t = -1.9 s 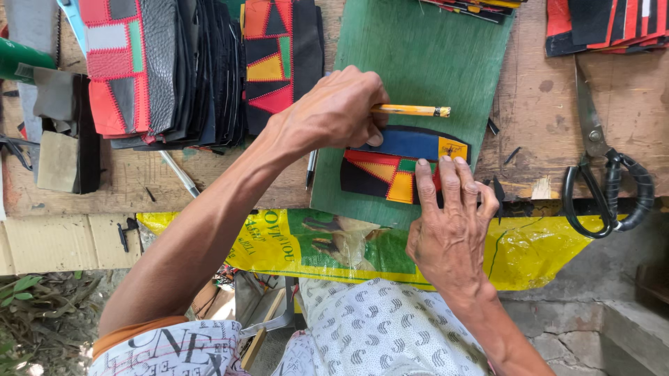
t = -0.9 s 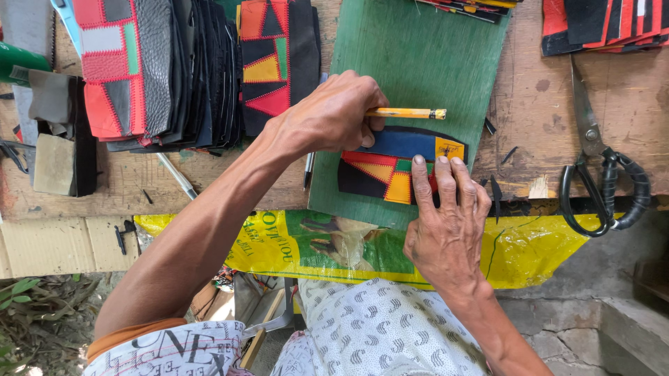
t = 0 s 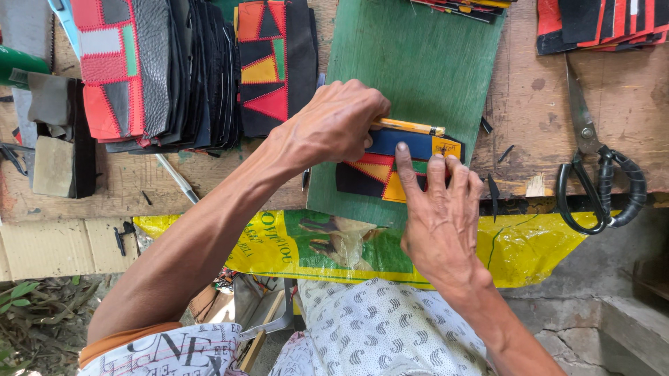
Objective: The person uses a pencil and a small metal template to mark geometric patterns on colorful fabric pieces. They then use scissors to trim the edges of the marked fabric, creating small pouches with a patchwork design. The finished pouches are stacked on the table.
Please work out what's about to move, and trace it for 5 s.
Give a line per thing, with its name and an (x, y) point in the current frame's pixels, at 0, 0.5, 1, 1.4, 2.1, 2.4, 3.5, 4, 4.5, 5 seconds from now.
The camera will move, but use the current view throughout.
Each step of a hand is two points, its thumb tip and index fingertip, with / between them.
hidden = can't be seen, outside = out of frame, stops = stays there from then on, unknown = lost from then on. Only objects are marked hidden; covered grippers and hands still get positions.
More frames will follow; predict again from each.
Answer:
yellow pencil: (400, 125) (398, 121) (411, 32) (491, 113) (494, 122) (507, 135) (500, 113) (349, 125) (476, 94) (493, 112)
left hand: (363, 139)/(374, 121) (365, 141)/(369, 120) (421, 52)/(401, 61) (470, 144)/(476, 132) (476, 144)/(474, 136) (471, 146)/(491, 131) (463, 133)/(483, 115) (356, 139)/(359, 125) (468, 120)/(470, 113) (462, 135)/(472, 122)
right hand: (422, 210)/(402, 149) (372, 212)/(389, 146) (352, 198)/(384, 143) (350, 202)/(382, 153) (356, 202)/(388, 150) (360, 200)/(384, 140) (353, 203)/(381, 149) (358, 205)/(380, 143) (353, 202)/(375, 151) (354, 201)/(380, 145)

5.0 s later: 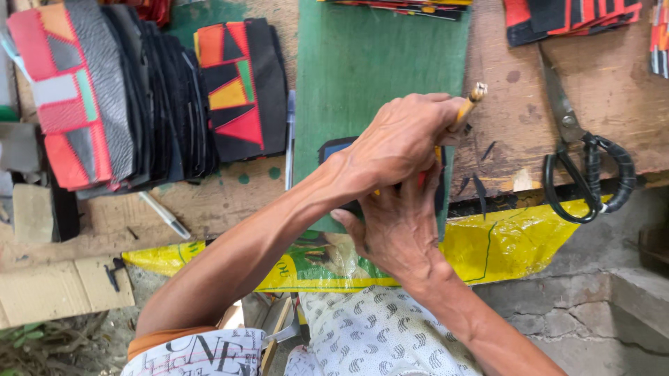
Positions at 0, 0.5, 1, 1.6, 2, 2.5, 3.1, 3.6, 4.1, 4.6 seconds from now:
yellow pencil: (462, 114) (311, 145) (317, 149) (299, 139) (316, 137) (333, 160) (431, 123) (447, 149) (302, 89) (295, 154)
blue template with yellow end: (378, 154) (338, 180) (341, 177) (348, 177) (346, 177) (361, 171) (393, 152) (394, 148) (350, 187) (423, 114)
left hand: (435, 140)/(442, 126) (322, 151)/(318, 143) (328, 155)/(323, 148) (324, 152)/(318, 145) (329, 150)/(327, 142) (334, 165)/(338, 156) (419, 153)/(426, 139) (422, 161)/(430, 151) (339, 111)/(341, 103) (326, 157)/(322, 154)
right hand: (336, 215)/(355, 157) (338, 217)/(343, 158) (339, 218)/(345, 159) (342, 219)/(349, 159) (343, 217)/(359, 161) (343, 220)/(357, 163) (346, 211)/(362, 161) (344, 213)/(362, 168) (395, 171)/(400, 137) (460, 124)/(478, 127)

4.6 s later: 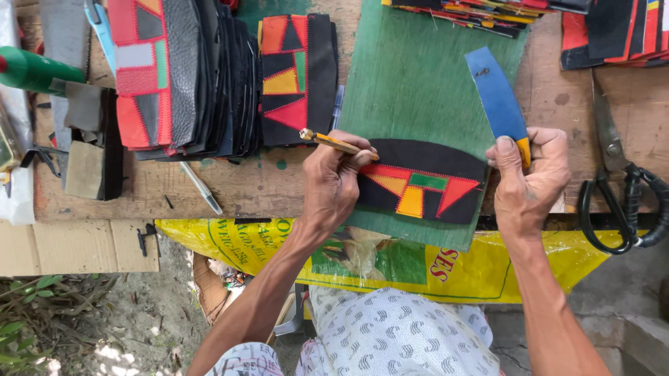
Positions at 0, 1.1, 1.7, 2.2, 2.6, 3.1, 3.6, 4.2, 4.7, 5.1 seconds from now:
yellow pencil: (339, 144) (434, 145) (462, 150) (329, 86) (257, 121) (311, 61) (320, 57) (341, 114) (347, 123) (457, 137)
blue template with yellow end: (501, 107) (571, 89) (566, 115) (551, 201) (551, 201) (551, 201) (551, 201) (541, 142) (565, 146) (472, 191)
patchwork piece with yellow triangle: (420, 181) (420, 181) (420, 181) (418, 169) (468, 146) outside outside stops
patchwork piece with orange corner: (297, 79) (297, 79) (297, 79) (297, 79) (297, 79) (291, 83) (285, 95) (404, 161) (406, 174) (410, 196)
left hand: (367, 152)/(365, 147) (446, 164)/(454, 156) (459, 172)/(469, 162) (378, 102)/(379, 91) (269, 138)/(273, 118) (287, 92)/(285, 24) (284, 47)/(281, 29) (358, 144)/(333, 150) (359, 160)/(341, 132) (421, 152)/(423, 135)
right hand: (504, 136)/(520, 142) (518, 137)/(519, 142) (531, 149)/(534, 159) (461, 192)/(494, 151) (546, 124)/(585, 98) outside (625, 41)/outside (522, 174)/(557, 139) (583, 157)/(603, 147) (523, 150)/(538, 120)

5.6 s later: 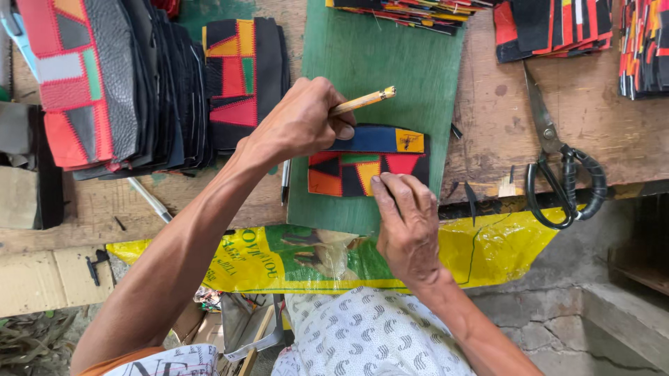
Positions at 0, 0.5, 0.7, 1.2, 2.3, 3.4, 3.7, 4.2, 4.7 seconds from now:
yellow pencil: (353, 104) (357, 101) (357, 102) (359, 105) (354, 112) (330, 32) (367, 35) (463, 120) (466, 116)
left hand: (339, 125)/(349, 119) (342, 129)/(345, 123) (346, 131)/(346, 122) (347, 131)/(344, 124) (324, 134)/(333, 123) (335, 69)/(328, 63) (397, 69)/(394, 72) (432, 138)/(447, 130) (436, 130)/(449, 122)
right hand: (386, 204)/(377, 178) (365, 210)/(379, 168) (363, 209)/(377, 166) (363, 210)/(376, 168) (359, 210)/(376, 167) (335, 194)/(351, 146) (333, 192)/(344, 151) (333, 194)/(347, 152) (335, 194)/(350, 150)

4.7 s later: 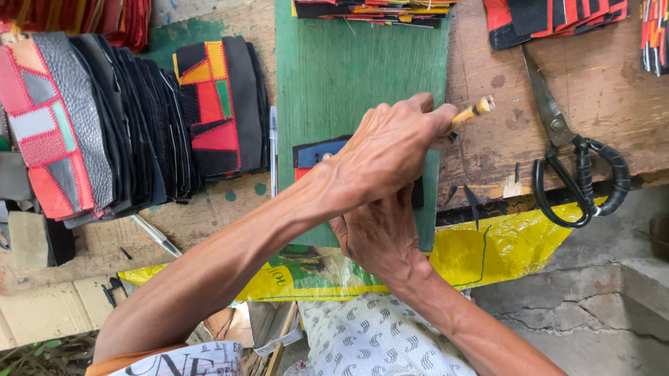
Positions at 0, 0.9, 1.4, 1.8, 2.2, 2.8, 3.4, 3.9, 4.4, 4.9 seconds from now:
yellow pencil: (460, 119) (462, 128) (451, 119) (284, 139) (324, 98) (440, 106) (281, 157) (272, 154) (289, 161) (289, 156)
left hand: (428, 137)/(441, 127) (420, 145)/(442, 132) (413, 143)/(430, 125) (297, 156)/(298, 144) (339, 130)/(347, 119) (420, 136)/(423, 125) (293, 159)/(290, 150) (291, 157)/(286, 150) (297, 164)/(291, 156) (298, 163)/(294, 154)

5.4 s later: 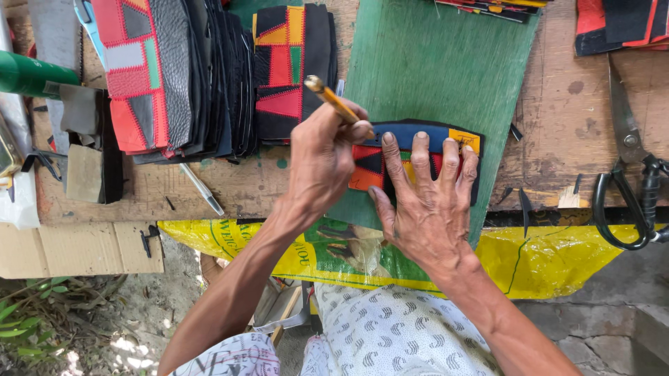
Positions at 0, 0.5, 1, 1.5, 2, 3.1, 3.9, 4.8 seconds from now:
yellow pencil: (341, 108) (352, 108) (370, 115) (415, 83) (482, 110) (329, 124) (376, 140) (448, 129)
blue template with yellow end: (418, 138) (417, 136) (424, 133) (426, 135) (418, 130) (502, 91) (507, 87) (512, 92)
left hand: (361, 123)/(359, 116) (368, 123)/(365, 116) (374, 139)/(372, 126) (414, 126)/(417, 112) (462, 140)/(473, 125) (357, 130)/(357, 126) (369, 152)/(383, 136) (466, 141)/(470, 134)
right hand: (375, 191)/(388, 138) (374, 192)/(392, 138) (377, 193)/(392, 141) (375, 191)/(398, 143) (377, 188)/(392, 141) (516, 113)/(533, 112) (517, 116)/(530, 126) (522, 117)/(535, 124)

